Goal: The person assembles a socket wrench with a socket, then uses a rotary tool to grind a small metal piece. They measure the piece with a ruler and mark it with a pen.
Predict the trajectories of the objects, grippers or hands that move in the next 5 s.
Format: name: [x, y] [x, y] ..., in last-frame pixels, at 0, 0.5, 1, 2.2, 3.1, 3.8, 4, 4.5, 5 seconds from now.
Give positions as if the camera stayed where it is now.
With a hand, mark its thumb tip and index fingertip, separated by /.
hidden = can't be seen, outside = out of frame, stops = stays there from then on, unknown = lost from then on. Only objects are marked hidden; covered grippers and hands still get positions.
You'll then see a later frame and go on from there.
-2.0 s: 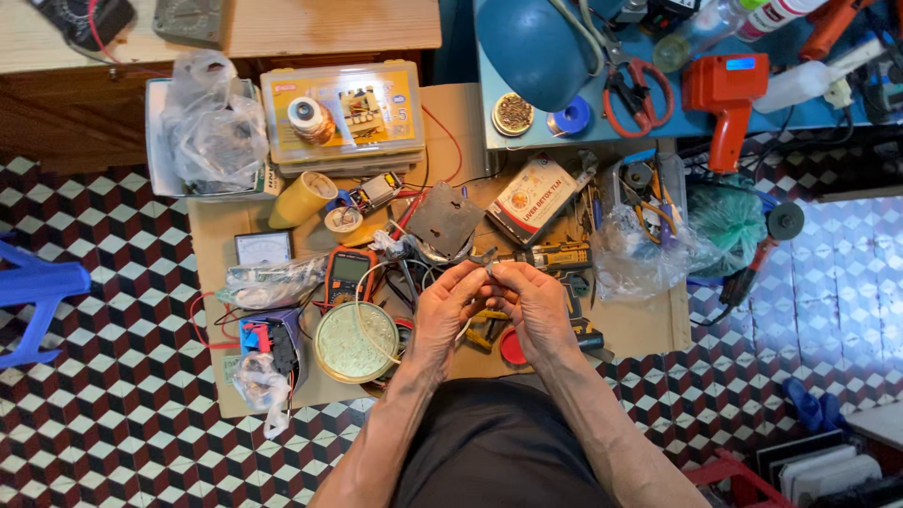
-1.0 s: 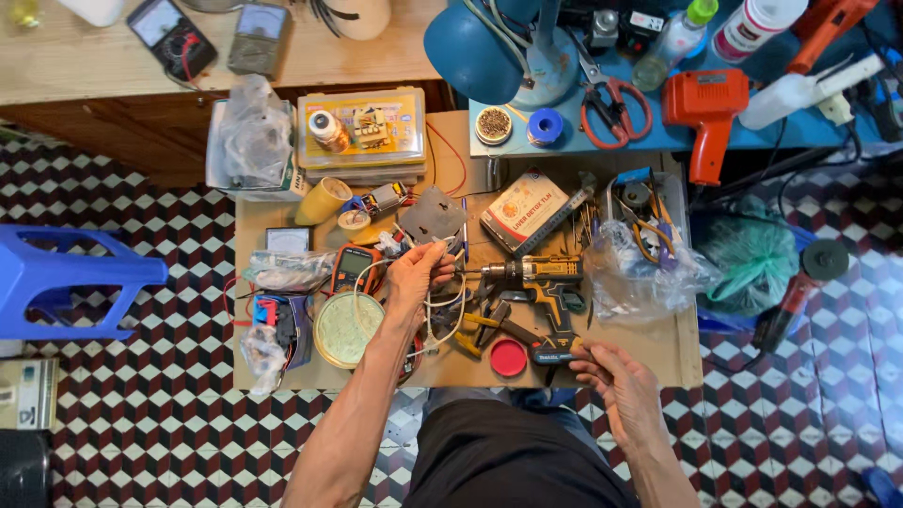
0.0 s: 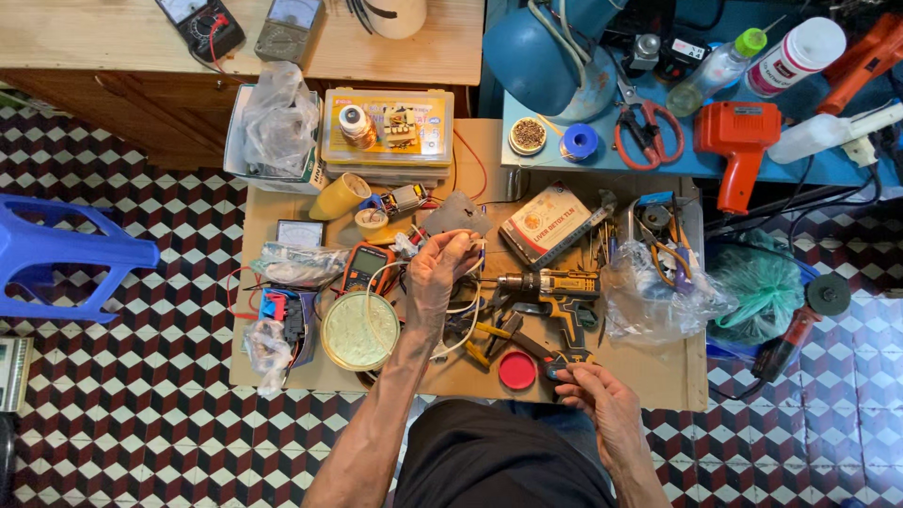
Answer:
red and black angle grinder: [799, 330] [799, 330] [799, 330] [799, 330] [799, 330] [809, 344] [828, 371] outside [772, 456]
left hand: [459, 240]/[466, 235] [463, 250]/[456, 235] [468, 247]/[465, 239] [417, 250]/[424, 247] [742, 407]/[774, 438] [629, 384]/[612, 386] [678, 419]/[657, 407] outside/[819, 488] outside
right hand: [582, 371]/[571, 367] [574, 365]/[562, 362] [590, 361]/[577, 358] [585, 377]/[573, 372] [793, 418]/[810, 396] [781, 331]/[816, 336] [805, 355]/[799, 364] outside [791, 393]/[755, 353]

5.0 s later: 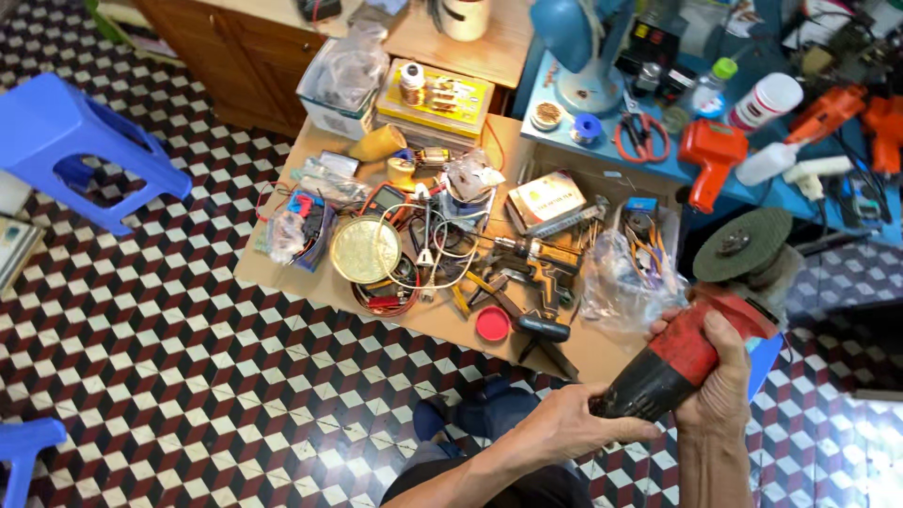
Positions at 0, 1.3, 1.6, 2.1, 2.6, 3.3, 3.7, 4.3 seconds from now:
red and black angle grinder: [687, 349] [615, 306] [612, 301] [600, 308] [589, 308] [568, 282] [560, 279] [543, 273]
small silver metal piece: [483, 193] [483, 193] [483, 193] [485, 190] [483, 192] [492, 192] [492, 199] [511, 210]
left hand: [651, 437]/[640, 422] [589, 372]/[582, 389] [579, 360]/[561, 371] [491, 195]/[485, 178] [489, 194]/[482, 193] [482, 184]/[490, 189] [492, 194]/[490, 188] [504, 207]/[502, 209]
right hand: [711, 316]/[692, 299] [624, 289]/[621, 294] [621, 285]/[616, 296] [596, 287]/[595, 293] [584, 285]/[581, 296] [566, 256]/[558, 264] [555, 252]/[549, 263] [538, 245]/[532, 265]

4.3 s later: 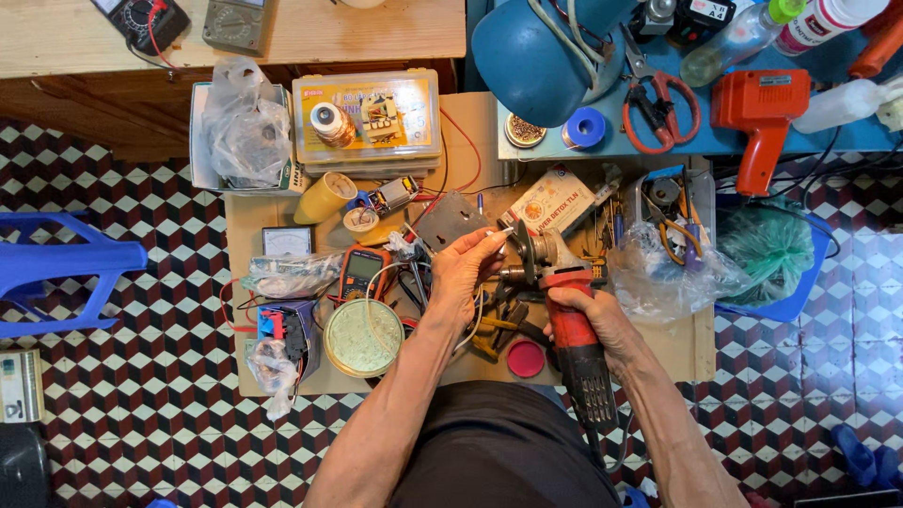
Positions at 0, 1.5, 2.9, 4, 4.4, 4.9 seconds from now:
red and black angle grinder: [571, 325] [576, 331] [638, 353] [756, 480] [735, 417] [726, 378]
small silver metal piece: [505, 231] [511, 236] [461, 232] [455, 248] stops
left hand: [498, 238]/[494, 234] [505, 240]/[500, 239] [466, 245]/[446, 236] outside/[639, 486] [634, 493]/[644, 427] [452, 301]/[429, 266]
right hand: [557, 291]/[553, 303] [558, 300]/[553, 306] [633, 310]/[619, 304] [785, 478]/[748, 434] [694, 387]/[711, 385] [688, 352]/[709, 355]

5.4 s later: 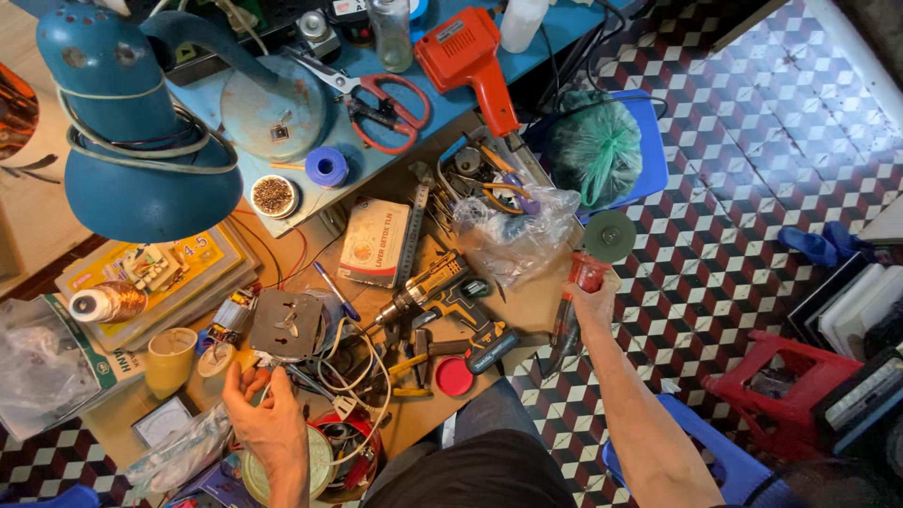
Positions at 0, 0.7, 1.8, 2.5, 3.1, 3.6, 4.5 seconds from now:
red and black angle grinder: [580, 289] [547, 283] [577, 299] [553, 296] [492, 301] stops
small silver metal piece: [288, 322] [288, 322] [292, 323] [273, 321] [249, 363] [266, 335] [251, 315]
blue ballpoint pen: [336, 291] [336, 291] [336, 291] [336, 291] [336, 291] [320, 261] [353, 281]
left hand: [281, 371]/[237, 363] [263, 338]/[236, 326] [292, 327]/[282, 322] [275, 325]/[268, 324] [257, 363]/[260, 346] [259, 341]/[268, 327] [256, 326]/[249, 315]
right hand: [560, 273]/[581, 263] [534, 275]/[555, 259] [552, 285]/[575, 277] [558, 274]/[588, 259] [301, 290]/[309, 286] [308, 289]/[324, 281] [347, 320]/[343, 298]

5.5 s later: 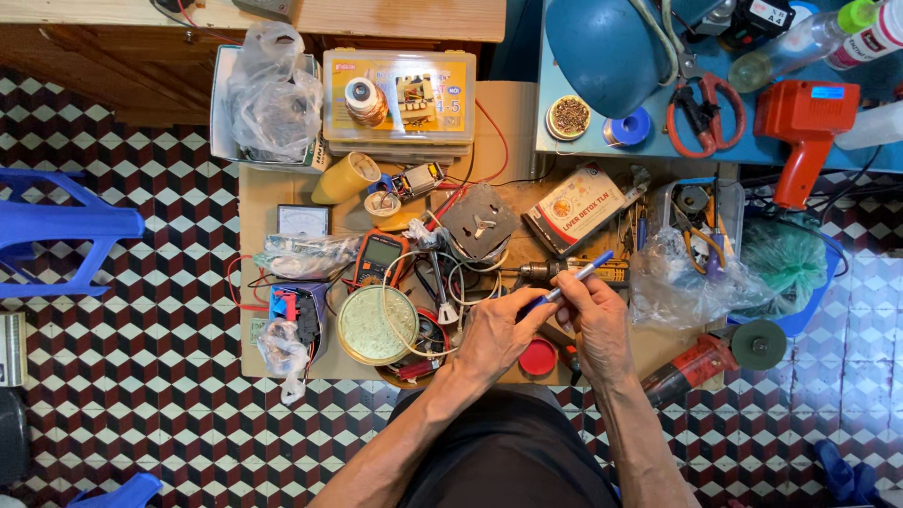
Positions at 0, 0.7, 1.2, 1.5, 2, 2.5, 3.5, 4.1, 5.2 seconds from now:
small silver metal piece: [483, 226] [477, 220] [463, 229] [455, 235] [439, 245] [450, 275] [484, 267] [485, 264] [509, 275]
blue ballpoint pen: [576, 278] [618, 256] [481, 54] [422, 151] [662, 255] [627, 263] [621, 277] [615, 278] [557, 245]
left hand: [551, 309]/[550, 293] [488, 231]/[477, 210] [457, 214]/[449, 203] [439, 252]/[431, 243] [435, 251]/[436, 236] [428, 264]/[438, 252] [466, 268]/[473, 253] [466, 267]/[475, 252] [494, 279]/[499, 263]
right hand: [569, 279]/[559, 284] [605, 274]/[595, 268] [436, 65]/[436, 59] [391, 161]/[403, 188] [634, 256]/[624, 281] [598, 275]/[592, 282] [592, 290]/[585, 298] [590, 291]/[582, 299] [549, 268]/[535, 276]

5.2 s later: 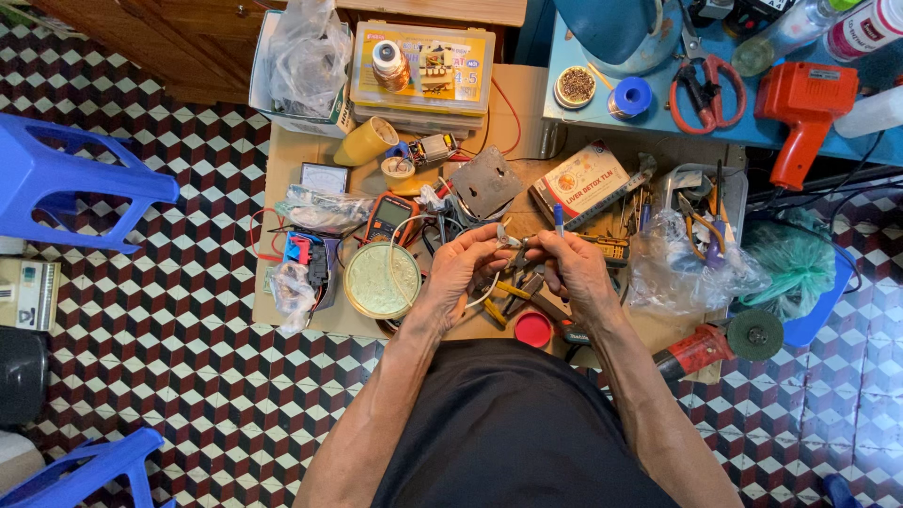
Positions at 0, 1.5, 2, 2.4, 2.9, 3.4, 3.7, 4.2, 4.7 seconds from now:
small silver metal piece: [506, 237] [435, 229] [451, 230] [449, 230] [454, 212] hidden hidden hidden hidden
blue ballpoint pen: [559, 220] [544, 287] [565, 303] [556, 297] [561, 256] [484, 110] [579, 150] [653, 281] [656, 324]
left hand: [492, 241]/[500, 230] [427, 237]/[428, 230] [447, 231]/[446, 230] [444, 227]/[443, 226] [450, 207]/[450, 210] [389, 192]/[390, 193] [324, 201]/[324, 203] [324, 218]/[322, 220] [352, 231]/[345, 232]
right hand: [546, 234]/[533, 245] [529, 300]/[526, 312] [549, 309]/[542, 333] [543, 303]/[536, 314] [537, 260]/[529, 273] [462, 123]/[478, 77] [551, 158]/[591, 119] [625, 280]/[656, 264] [629, 315]/[646, 309]

